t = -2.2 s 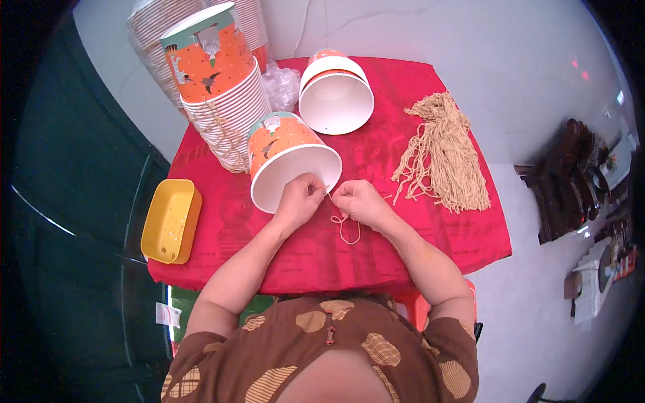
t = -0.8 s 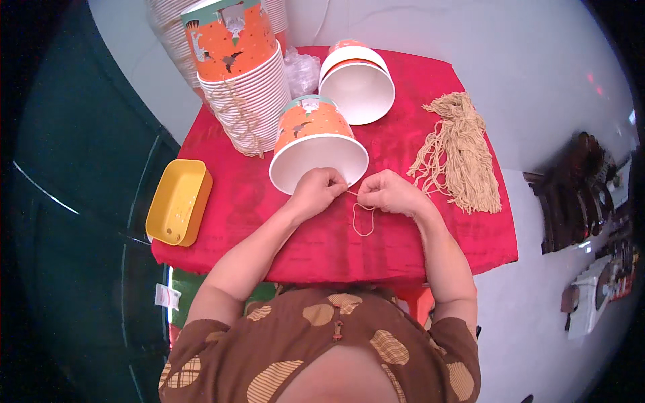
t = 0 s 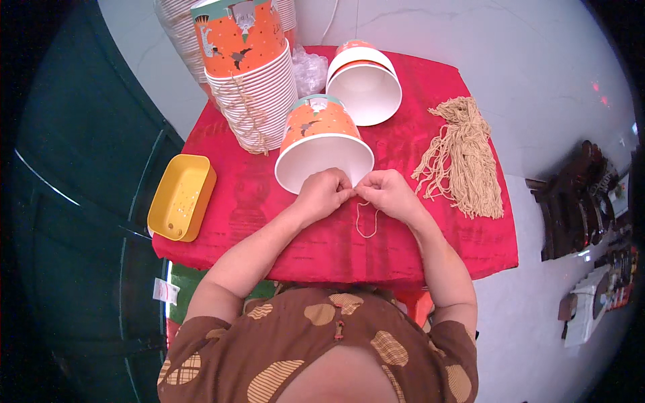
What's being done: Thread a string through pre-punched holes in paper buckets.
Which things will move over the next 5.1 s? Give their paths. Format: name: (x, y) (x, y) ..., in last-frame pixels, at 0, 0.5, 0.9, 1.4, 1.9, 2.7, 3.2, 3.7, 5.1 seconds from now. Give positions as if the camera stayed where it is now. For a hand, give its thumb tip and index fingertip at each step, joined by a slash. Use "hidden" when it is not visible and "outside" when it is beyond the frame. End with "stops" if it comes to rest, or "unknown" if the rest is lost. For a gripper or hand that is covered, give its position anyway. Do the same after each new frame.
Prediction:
left hand: (349, 193)/(343, 190) (346, 185)/(343, 186) (347, 185)/(343, 189) (347, 186)/(343, 189) (347, 185)/(343, 184) (343, 181)/(342, 188) (344, 183)/(340, 186) (337, 180)/(337, 180) (343, 185)/(337, 184)
right hand: (358, 189)/(360, 194) (362, 184)/(362, 180) (357, 188)/(354, 179) (354, 186)/(356, 182) (354, 184)/(359, 181) (351, 187)/(354, 185) (352, 182)/(357, 179) (354, 183)/(357, 181) (350, 183)/(352, 182)

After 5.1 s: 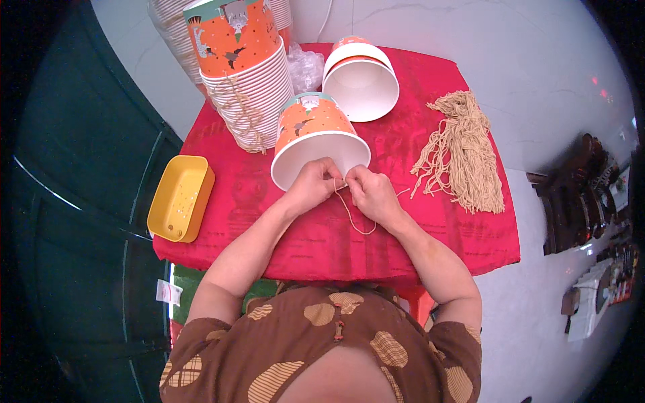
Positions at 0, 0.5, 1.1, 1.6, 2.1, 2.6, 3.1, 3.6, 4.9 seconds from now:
orange printed paper bucket: (319, 142) (319, 141) (317, 141) (320, 141) (315, 142) (315, 141) (333, 138) (328, 140) (319, 139)
single beige string: (361, 230) (362, 229) (362, 229) (362, 230) (362, 231) (361, 217) (361, 217) (361, 218) (336, 217)

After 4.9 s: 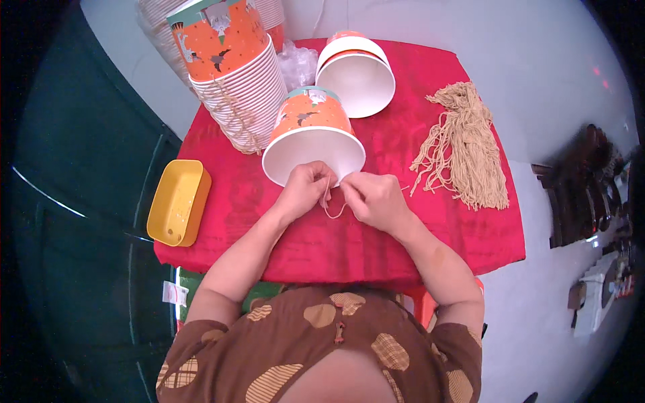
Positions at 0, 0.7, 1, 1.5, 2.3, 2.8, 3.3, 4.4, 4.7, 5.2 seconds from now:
right hand: (346, 190)/(347, 189) (337, 188)/(344, 185) (336, 185)/(342, 183) (341, 186)/(344, 184) (341, 186)/(345, 183) (340, 182)/(344, 174) (342, 180)/(346, 179) stops

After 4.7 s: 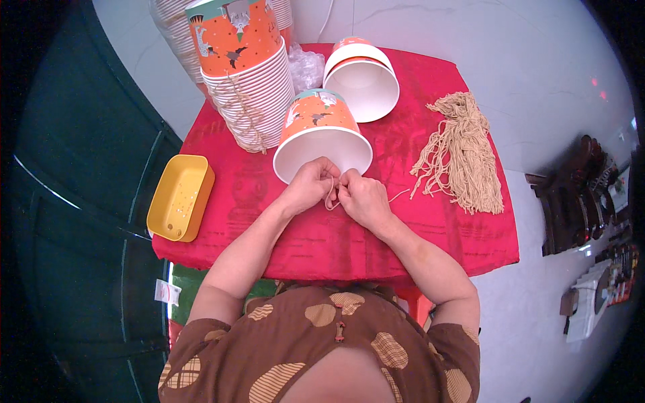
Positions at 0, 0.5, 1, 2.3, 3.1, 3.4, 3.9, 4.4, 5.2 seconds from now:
right hand: (344, 186)/(348, 184) (345, 185)/(348, 183) (344, 185)/(347, 185) (343, 187)/(346, 184) (344, 186)/(347, 184) (344, 186)/(347, 184) (345, 181)/(346, 177) (346, 181)/(343, 176) (346, 180)/(343, 172)

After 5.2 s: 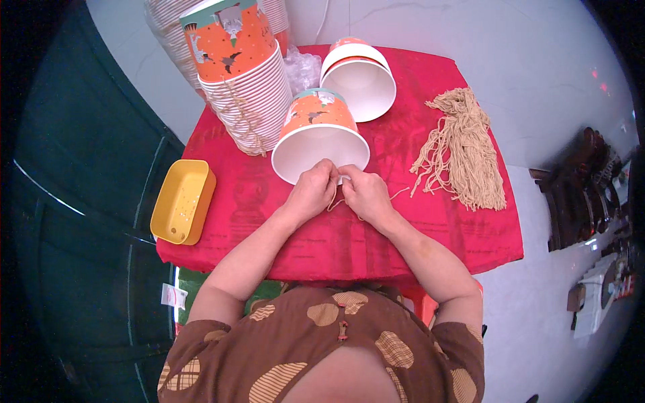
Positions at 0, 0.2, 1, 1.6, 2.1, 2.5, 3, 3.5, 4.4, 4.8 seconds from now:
single beige string: (332, 209) (332, 208) (331, 204) (331, 202) (334, 202) (342, 201) (339, 200) (360, 215) stops
left hand: (334, 178)/(332, 177) (335, 177)/(332, 175) (331, 176)/(330, 177) (317, 173)/(316, 174) (317, 173)/(319, 174) (320, 174)/(321, 175) (326, 177)/(324, 176) (336, 180)/(336, 181) (334, 179)/(333, 180) (331, 175)/(332, 173)
right hand: (346, 180)/(343, 172) (346, 180)/(343, 174) (346, 183)/(347, 179) (347, 193)/(349, 189) (348, 187)/(353, 191) (349, 182)/(350, 184) (347, 187)/(348, 180) (364, 172)/(362, 170) (358, 180)/(360, 176) (359, 185)/(360, 183)

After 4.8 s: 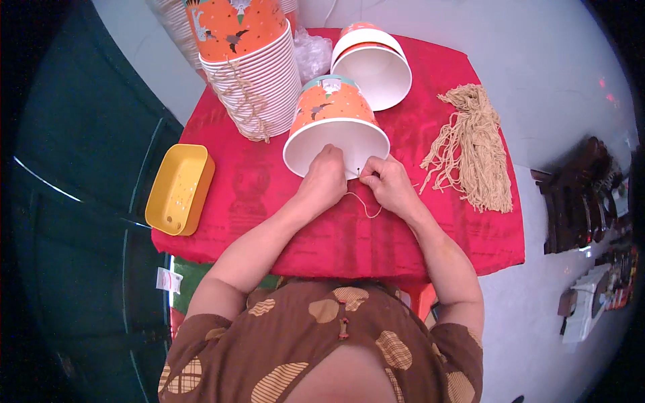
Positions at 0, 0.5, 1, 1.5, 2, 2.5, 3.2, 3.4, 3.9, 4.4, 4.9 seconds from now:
orange printed paper bucket: (336, 128) (338, 127) (338, 126) (329, 130) (346, 116) (343, 110) (342, 103) (345, 105) (336, 111) (336, 110) (344, 105)
left hand: (337, 165)/(338, 163) (342, 166)/(337, 169) (356, 169)/(351, 177) (351, 167)/(345, 173) (361, 208)/(359, 208) (340, 153)/(349, 175) stops
right hand: (366, 177)/(367, 175) (368, 179)/(369, 176) (368, 175)/(370, 174) (365, 175)/(367, 173) (376, 155)/(375, 154) (372, 160)/(370, 158) (367, 154)/(362, 164) (366, 155)/(362, 167) (367, 158)/(362, 165) (395, 145)/(383, 154) (371, 157)/(365, 163)

